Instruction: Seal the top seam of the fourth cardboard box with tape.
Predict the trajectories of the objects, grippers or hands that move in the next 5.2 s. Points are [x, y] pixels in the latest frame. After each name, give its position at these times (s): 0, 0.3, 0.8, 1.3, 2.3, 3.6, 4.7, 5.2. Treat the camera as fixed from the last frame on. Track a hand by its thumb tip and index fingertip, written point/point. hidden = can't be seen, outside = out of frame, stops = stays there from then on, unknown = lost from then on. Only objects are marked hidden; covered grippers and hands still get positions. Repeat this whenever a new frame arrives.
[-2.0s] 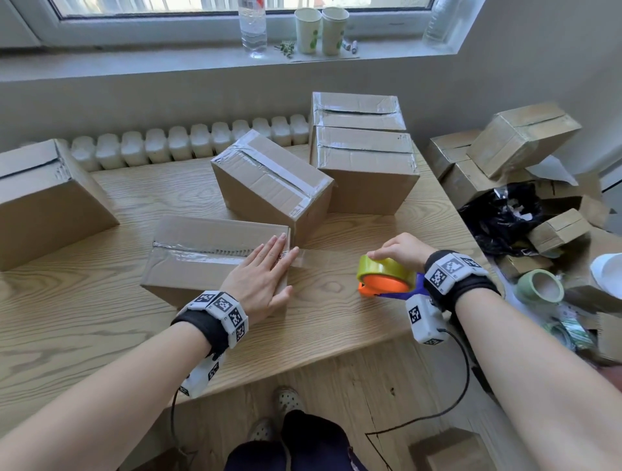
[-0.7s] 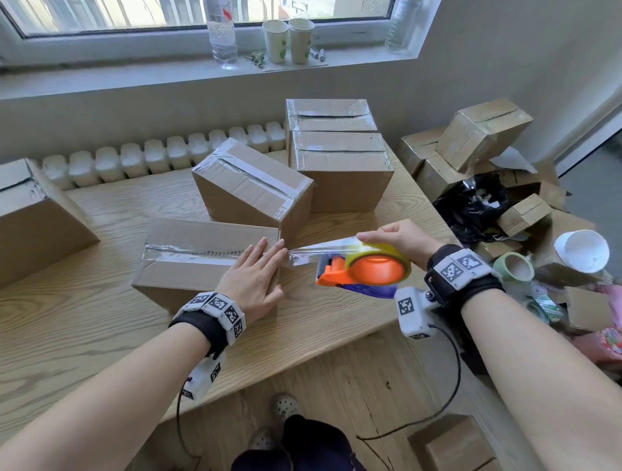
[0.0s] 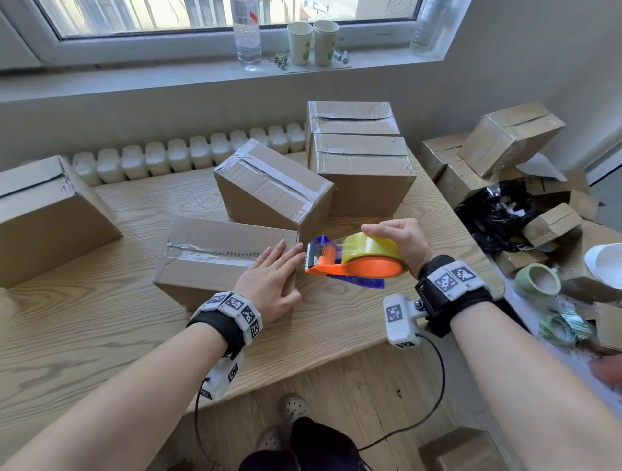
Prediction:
small taped cardboard box: [226, 261] [227, 262] [227, 262] [222, 263] [215, 258] stops
orange and blue tape dispenser with yellowish roll: [360, 259] [358, 259] [362, 257] [369, 249] [289, 274] [283, 273] [299, 304] [297, 308]
left hand: [299, 288]/[306, 250] [299, 289]/[306, 249] [298, 289]/[307, 252] [292, 299]/[300, 254] [215, 272]/[238, 247] [200, 284]/[198, 270] [162, 312]/[142, 288] [165, 312]/[150, 294]
right hand: [359, 229]/[365, 242] [358, 230]/[359, 240] [372, 228]/[367, 222] [382, 216]/[376, 215] [288, 240]/[282, 235] [269, 253]/[289, 256] [262, 286]/[299, 280] [262, 288]/[299, 285]

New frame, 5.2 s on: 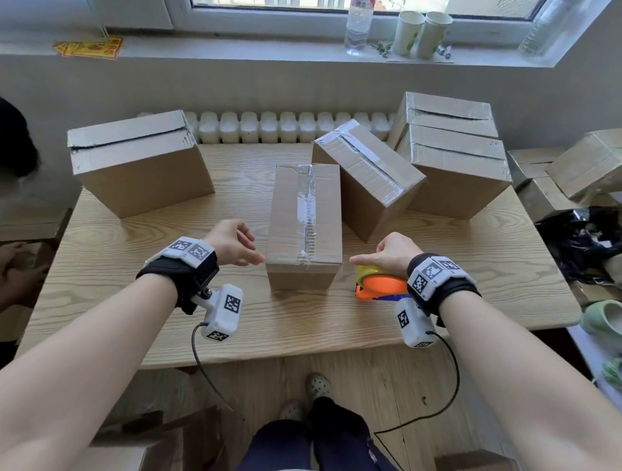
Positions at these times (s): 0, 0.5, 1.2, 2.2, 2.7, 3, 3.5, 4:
orange and blue tape dispenser with yellowish roll: [381, 284] [380, 286] [397, 282] [443, 291] [420, 277] [456, 295] [432, 279] [432, 277]
left hand: [263, 262]/[252, 243] [278, 253]/[271, 225] [340, 296]/[344, 252] [347, 298]/[347, 249] [344, 295]/[347, 247] stops
right hand: [349, 259]/[387, 262] [349, 257]/[385, 266] [374, 255]/[392, 266] [415, 259]/[442, 280] [415, 246]/[419, 254] [428, 260]/[465, 276] [430, 254]/[434, 263] [426, 247]/[424, 250]

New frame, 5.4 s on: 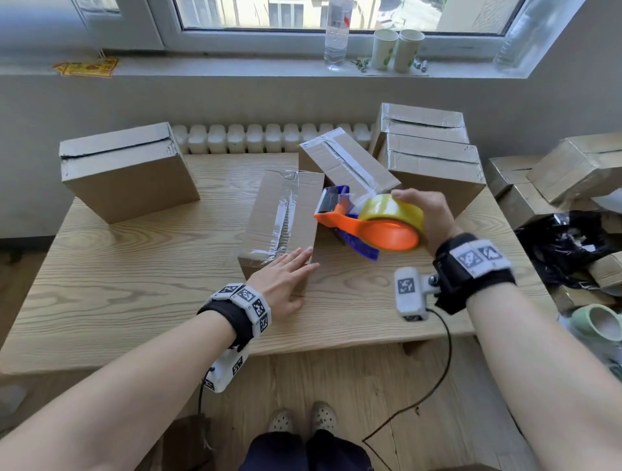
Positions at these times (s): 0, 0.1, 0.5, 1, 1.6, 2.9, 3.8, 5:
small taped cardboard box: [282, 224] [282, 224] [281, 223] [280, 228] [281, 230] [279, 227] [280, 227] [261, 225]
orange and blue tape dispenser with yellowish roll: [375, 223] [379, 220] [362, 268] [341, 286] [333, 284] stops
left hand: [306, 296]/[321, 257] [306, 296]/[320, 252] [306, 286]/[308, 241] [269, 273]/[267, 236] [256, 276]/[243, 242] [245, 260]/[251, 249] [247, 256]/[251, 247] [257, 224]/[260, 197]
right hand: [386, 196]/[379, 198] [388, 190]/[381, 194] [360, 260]/[375, 269] [326, 308]/[340, 308] [311, 299]/[314, 252] [282, 270]/[283, 262] [304, 284]/[284, 249] [259, 272]/[274, 232]

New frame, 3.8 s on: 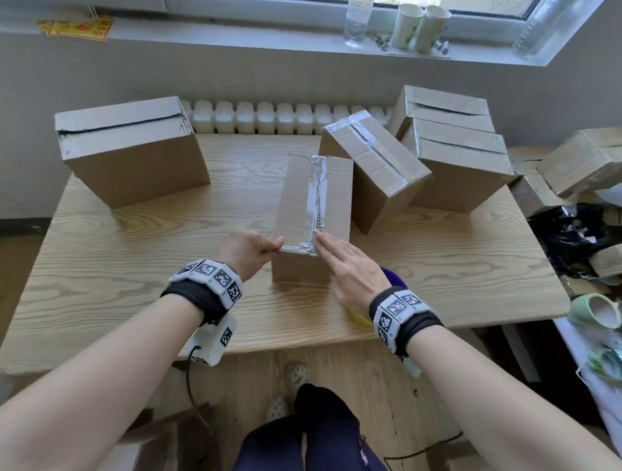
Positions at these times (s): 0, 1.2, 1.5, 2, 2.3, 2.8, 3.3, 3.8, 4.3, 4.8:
small taped cardboard box: [314, 218] [292, 217] [283, 215] [280, 225] [284, 227] [284, 215] [289, 208] stops
orange and blue tape dispenser with yellowish roll: [387, 285] [387, 285] [387, 285] [387, 285] [387, 285] [387, 285] [369, 282] [372, 276] [388, 216] [379, 207]
left hand: [279, 248]/[281, 238] [287, 213]/[287, 184] [277, 211]/[278, 184] [273, 243]/[276, 215] [217, 249]/[248, 213] [266, 252]/[265, 225] [296, 246]/[302, 219] [301, 246]/[298, 220] [284, 252]/[291, 228] [289, 249]/[285, 244]
right hand: [338, 277]/[317, 240] [296, 266]/[306, 222] [279, 277]/[288, 239] [341, 224]/[325, 195] [296, 259]/[288, 215] [308, 254]/[281, 230] [350, 289]/[366, 283] [355, 298]/[364, 296] [387, 238]/[388, 239] [376, 219]/[378, 221]

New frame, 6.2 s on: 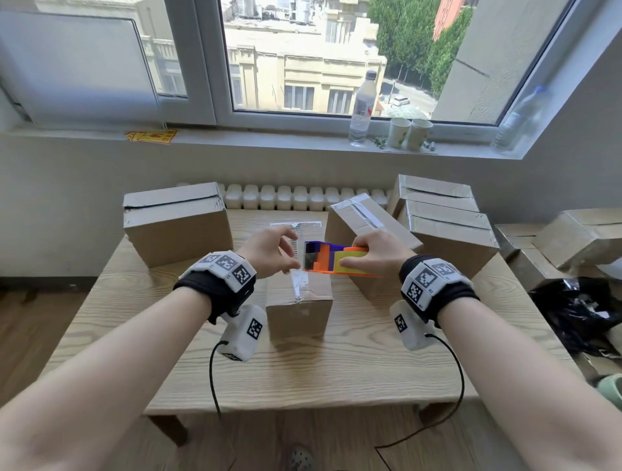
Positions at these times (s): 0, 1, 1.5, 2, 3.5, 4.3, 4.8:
small taped cardboard box: [298, 284] [298, 284] [298, 284] [298, 284] [302, 270] [304, 266] [305, 266]
orange and blue tape dispenser with yellowish roll: [338, 259] [385, 276] [377, 307] [374, 309] [392, 319] [406, 315] [391, 304]
left hand: [299, 263]/[298, 241] [283, 282]/[279, 281] [264, 303]/[260, 303] [275, 295]/[257, 302] [326, 327]/[327, 304] [329, 322]/[336, 292] [334, 326]/[340, 286]
right hand: [339, 259]/[351, 259] [373, 260]/[397, 264] [354, 291]/[377, 289] [351, 294]/[371, 291] [371, 297]/[397, 305] [394, 289]/[407, 303] [384, 286]/[414, 296]

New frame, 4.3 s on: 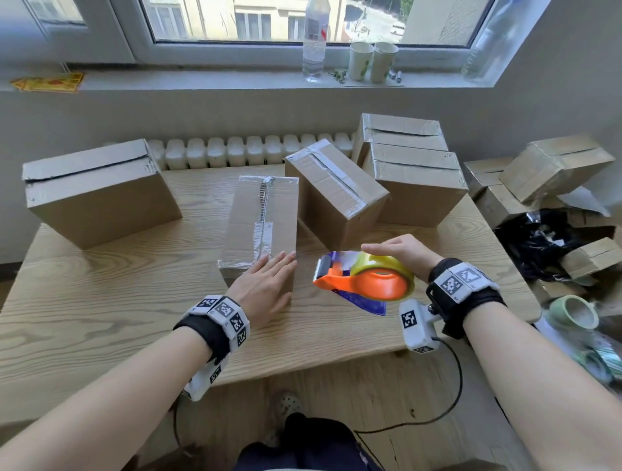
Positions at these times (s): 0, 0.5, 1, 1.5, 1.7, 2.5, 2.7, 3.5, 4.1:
orange and blue tape dispenser with yellowish roll: [369, 279] [353, 269] [349, 266] [350, 249] [344, 272] [330, 298] [329, 302] [323, 309] [323, 309]
left hand: [291, 291]/[296, 258] [296, 294]/[299, 251] [295, 292]/[300, 251] [291, 300]/[295, 249] [287, 292]/[289, 248] [244, 291]/[241, 256] [239, 290]/[234, 254] [239, 270]/[242, 259] [249, 270]/[245, 265]
right hand: [356, 250]/[372, 262] [346, 248]/[378, 255] [346, 243]/[376, 252] [349, 226]/[375, 245] [343, 260]/[356, 274] [317, 327]/[328, 320] [321, 311]/[321, 303] [289, 269]/[288, 251] [281, 266]/[274, 249]

